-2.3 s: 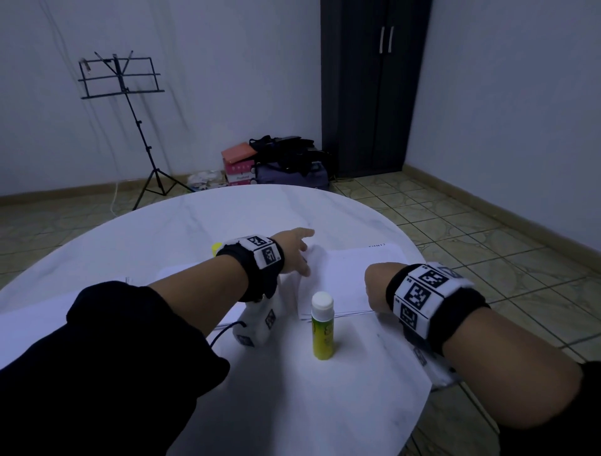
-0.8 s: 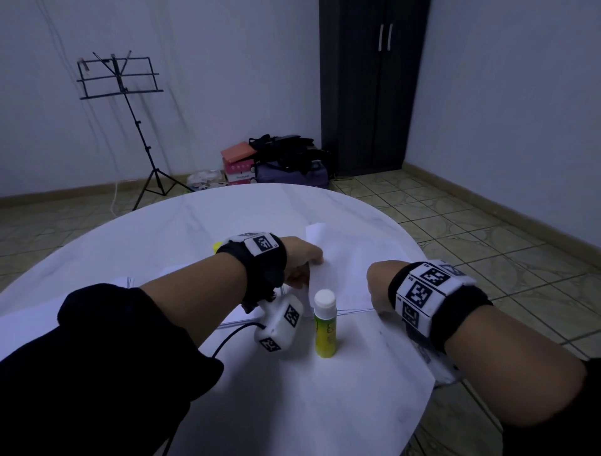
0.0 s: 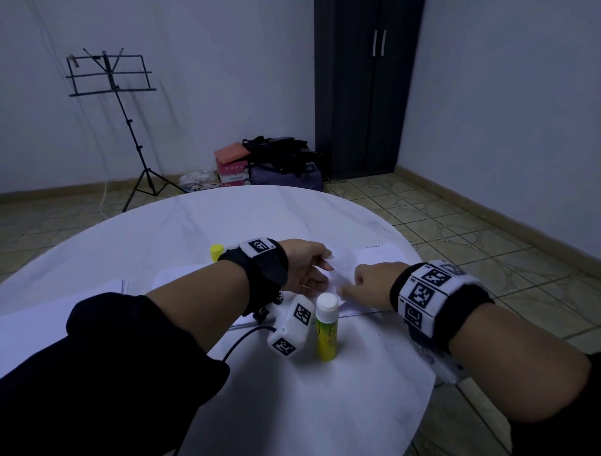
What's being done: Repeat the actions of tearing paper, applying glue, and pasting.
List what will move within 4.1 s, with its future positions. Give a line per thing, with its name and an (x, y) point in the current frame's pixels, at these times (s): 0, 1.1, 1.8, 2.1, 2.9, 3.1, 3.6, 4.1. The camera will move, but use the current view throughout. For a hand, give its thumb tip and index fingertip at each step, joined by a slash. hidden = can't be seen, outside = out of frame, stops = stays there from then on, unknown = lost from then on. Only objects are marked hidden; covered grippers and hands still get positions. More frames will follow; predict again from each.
yellow glue stick: (327, 327) (327, 327) (327, 327) (327, 327) (327, 327) (327, 327) (320, 329) (193, 327)
white paper sheet: (355, 267) (359, 268) (358, 263) (362, 246) (265, 259) (227, 277) (213, 420) (201, 414)
left hand: (330, 258)/(326, 271) (327, 258)/(321, 271) (323, 259)/(317, 270) (315, 260)/(320, 273) (232, 266)/(232, 261) (183, 291)/(176, 276) (131, 443)/(155, 378) (137, 454)/(155, 389)
right hand: (336, 287)/(364, 294) (365, 309)/(349, 279) (382, 297)/(375, 270) (364, 292)/(384, 239) (366, 294)/(387, 291) (358, 331)/(359, 287) (314, 342)/(313, 327) (179, 338)/(199, 318)

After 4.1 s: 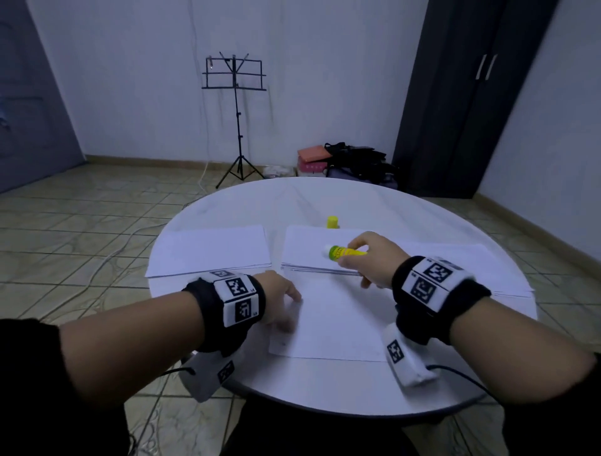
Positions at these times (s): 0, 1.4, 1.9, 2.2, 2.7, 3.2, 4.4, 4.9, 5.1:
yellow glue stick: (347, 254) (285, 291) (366, 319) (414, 300) (408, 302) (440, 278) (417, 284) stops
white paper sheet: (336, 318) (318, 323) (342, 320) (351, 320) (350, 321) (349, 321) (284, 323) stops
left hand: (297, 327)/(301, 295) (281, 357)/(274, 302) (281, 365)/(290, 297) (277, 354)/(290, 294) (279, 365)/(291, 292) (274, 353)/(290, 283) (200, 268)/(194, 264) (177, 269)/(176, 218) (179, 270)/(178, 222)
right hand: (338, 258)/(347, 251) (265, 291)/(295, 293) (347, 318)/(367, 316) (398, 295)/(416, 302) (390, 297)/(414, 297) (432, 292)/(437, 288) (257, 273)/(270, 273) (227, 268)/(234, 267) (224, 269)/(229, 269)

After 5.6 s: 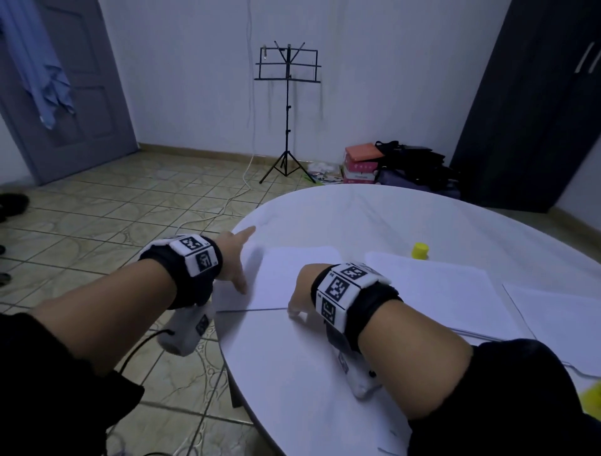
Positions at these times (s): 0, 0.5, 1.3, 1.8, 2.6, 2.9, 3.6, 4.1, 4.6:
white paper sheet: (277, 276) (278, 274) (286, 268) (289, 263) (304, 254) (329, 260) (522, 416) (524, 448) (511, 439)
left hand: (245, 292)/(249, 224) (243, 272)/(232, 282) (249, 260)/(249, 263) (253, 263)/(246, 270) (252, 263)/(246, 263) (284, 270)/(259, 277) (382, 388)/(396, 359) (385, 420)/(395, 402) (387, 418)/(394, 400)
right hand: (297, 310)/(307, 303) (287, 311)/(306, 300) (318, 279)/(324, 269) (297, 323)/(310, 319) (367, 241)/(352, 230) (393, 272)/(391, 255) outside outside outside

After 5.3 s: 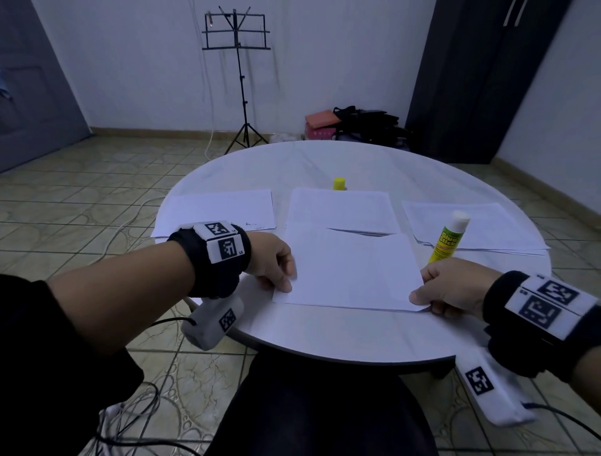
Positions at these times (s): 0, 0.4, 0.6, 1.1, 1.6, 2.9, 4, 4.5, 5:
white paper sheet: (349, 268) (351, 268) (350, 267) (351, 272) (375, 275) (343, 280) (333, 211) (344, 204) (342, 204)
left hand: (292, 290)/(291, 273) (290, 289)/(288, 272) (289, 289)/(289, 273) (298, 284)/(282, 268) (382, 307)/(382, 256) (282, 310)/(287, 240) (280, 222)/(289, 196) (314, 222)/(299, 204) (314, 229)/(291, 217)
right hand: (414, 302)/(421, 296) (414, 304)/(429, 295) (412, 304)/(420, 295) (416, 308)/(409, 273) (415, 308)/(409, 271) (407, 322)/(385, 261) (367, 253)/(381, 256) (363, 240)/(378, 230) (377, 231)/(382, 224)

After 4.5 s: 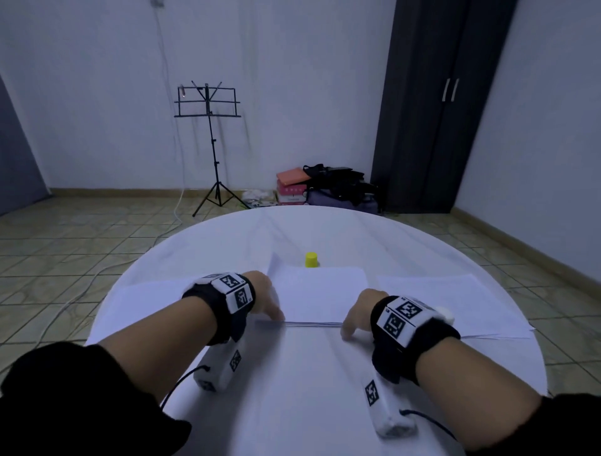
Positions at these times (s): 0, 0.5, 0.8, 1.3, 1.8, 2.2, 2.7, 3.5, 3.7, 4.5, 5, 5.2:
yellow glue stick: (445, 317) (445, 317) (445, 317) (445, 317) (445, 317) (445, 317) (445, 317) (445, 317) (445, 317) (436, 340) (420, 330) (405, 320)
white paper sheet: (317, 293) (315, 293) (313, 306) stops
white paper sheet: (453, 303) (453, 303) (453, 303) (453, 303) (453, 303) (446, 303) (454, 299) (457, 299) (446, 293) (368, 294) (335, 389) (332, 390)
left hand: (285, 315)/(269, 289) (285, 324)/(260, 307) (323, 325)/(314, 297) (402, 309)/(393, 294) (413, 316)/(388, 267) (409, 316)/(387, 272) (419, 314)/(409, 257) (404, 313)/(417, 306) (405, 310)/(416, 303) (307, 296)/(322, 281) (257, 407)/(282, 388) (257, 419)/(261, 372)
right hand: (342, 335)/(357, 319) (356, 323)/(361, 311) (346, 349)/(363, 362) (458, 400)/(459, 400) (473, 330)/(479, 337) (469, 329)/(485, 322) (464, 329)/(480, 319) (461, 341)/(479, 333) (449, 332)/(460, 303) (419, 368)/(416, 327) (396, 326)/(404, 326) (392, 324)/(401, 303)

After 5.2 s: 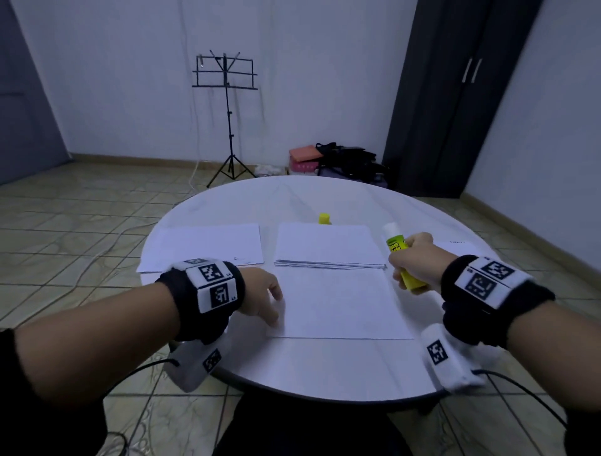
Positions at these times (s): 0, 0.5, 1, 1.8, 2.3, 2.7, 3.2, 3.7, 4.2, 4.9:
yellow glue stick: (403, 257) (319, 252) (362, 264) (317, 309) (400, 274) (421, 302) (434, 280) (432, 273) (432, 273) hidden
white paper sheet: (340, 304) (332, 308) (337, 307) (337, 315) (352, 311) (347, 311) (346, 310) (323, 315) (323, 315) hidden
left hand: (279, 324)/(281, 296) (292, 346)/(287, 309) (284, 339)/(292, 300) (276, 350)/(295, 285) (277, 348)/(303, 292) (276, 348)/(302, 290) (271, 343)/(286, 284) (270, 326)/(288, 275) (176, 245)/(176, 225) (169, 262)/(174, 221)
right hand: (392, 262)/(401, 248) (313, 248)/(329, 254) (354, 255)/(370, 255) (307, 307)/(322, 306) (388, 269)/(404, 276) (415, 305)/(422, 304) (425, 296)/(427, 288) (391, 317)/(408, 319) (237, 270)/(252, 263) (222, 271)/(233, 261)

